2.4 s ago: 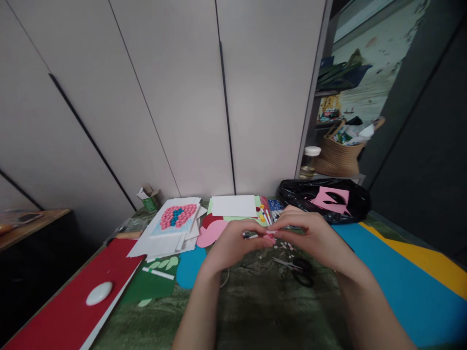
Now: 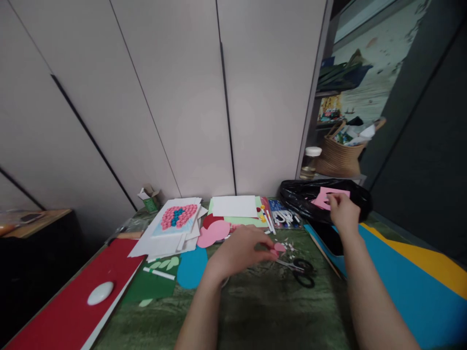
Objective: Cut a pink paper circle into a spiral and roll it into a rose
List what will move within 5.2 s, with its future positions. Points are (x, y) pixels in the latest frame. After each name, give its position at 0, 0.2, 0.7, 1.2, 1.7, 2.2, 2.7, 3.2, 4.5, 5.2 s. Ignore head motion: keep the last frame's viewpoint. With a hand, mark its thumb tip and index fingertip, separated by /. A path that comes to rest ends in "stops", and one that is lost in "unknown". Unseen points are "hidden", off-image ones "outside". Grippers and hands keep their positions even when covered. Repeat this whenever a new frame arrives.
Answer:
small pink paper spiral: (278, 249) (275, 247) (269, 219) (278, 228) (279, 226) (278, 226) (277, 226) (276, 225) (276, 228) (278, 230)
left hand: (280, 258)/(278, 258) (279, 256)/(277, 255) (275, 227)/(273, 227) (285, 241)/(285, 235) (285, 239)/(286, 233) (284, 237)/(283, 236) (273, 227)/(279, 238) (273, 227)/(273, 227) (274, 225)/(277, 232) (274, 227)/(277, 233)
right hand: (328, 195)/(327, 197) (328, 198)/(326, 194) (303, 205)/(303, 188) (289, 241)/(276, 236) (290, 240)/(277, 234) (284, 240)/(278, 233) (285, 234)/(280, 230) (285, 233)/(278, 228) (281, 231)/(276, 223) (283, 232)/(279, 218)

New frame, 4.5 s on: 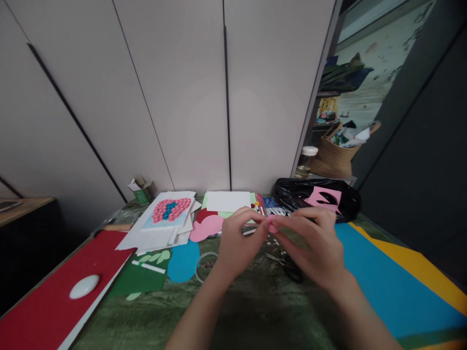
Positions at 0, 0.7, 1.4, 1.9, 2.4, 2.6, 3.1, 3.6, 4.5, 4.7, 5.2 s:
small pink paper spiral: (272, 224) (274, 226) (270, 233) (271, 233) (270, 234) (272, 236) (275, 239) (278, 232) (264, 221) (261, 240) (263, 267)
left hand: (270, 220)/(273, 228) (270, 223)/(273, 229) (264, 231)/(269, 235) (263, 230)/(267, 232) (264, 234)/(266, 236) (264, 235)/(268, 239) (265, 237)/(272, 242) (277, 234)/(277, 242) (265, 223)/(265, 226) (260, 241)/(262, 244) (264, 275)/(265, 274)
right hand: (277, 227)/(273, 218) (279, 228)/(277, 214) (274, 234)/(271, 214) (275, 235)/(267, 216) (275, 235)/(267, 218) (276, 238)/(269, 219) (276, 241)/(271, 212) (276, 238)/(271, 210) (267, 222)/(264, 206) (264, 244)/(260, 228) (269, 274)/(260, 270)

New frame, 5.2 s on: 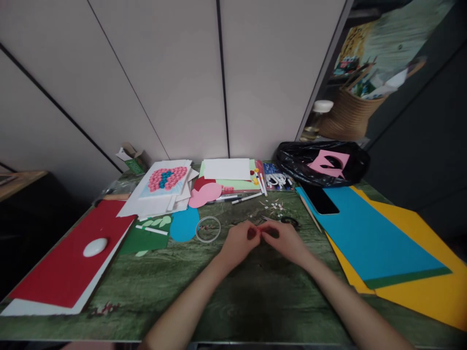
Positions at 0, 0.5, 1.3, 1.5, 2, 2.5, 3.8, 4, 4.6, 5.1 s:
left hand: (260, 234)/(261, 234) (258, 230)/(260, 229) (259, 236)/(261, 231) (259, 234)/(261, 231) (261, 235)/(262, 232) (260, 236)/(261, 229) (260, 235)/(261, 226) stops
right hand: (264, 234)/(256, 231) (263, 231)/(258, 229) (263, 235)/(257, 234) (263, 234)/(259, 232) (265, 236)/(262, 237) (264, 238)/(261, 239) (261, 233)/(262, 238) (260, 232)/(261, 237) stops

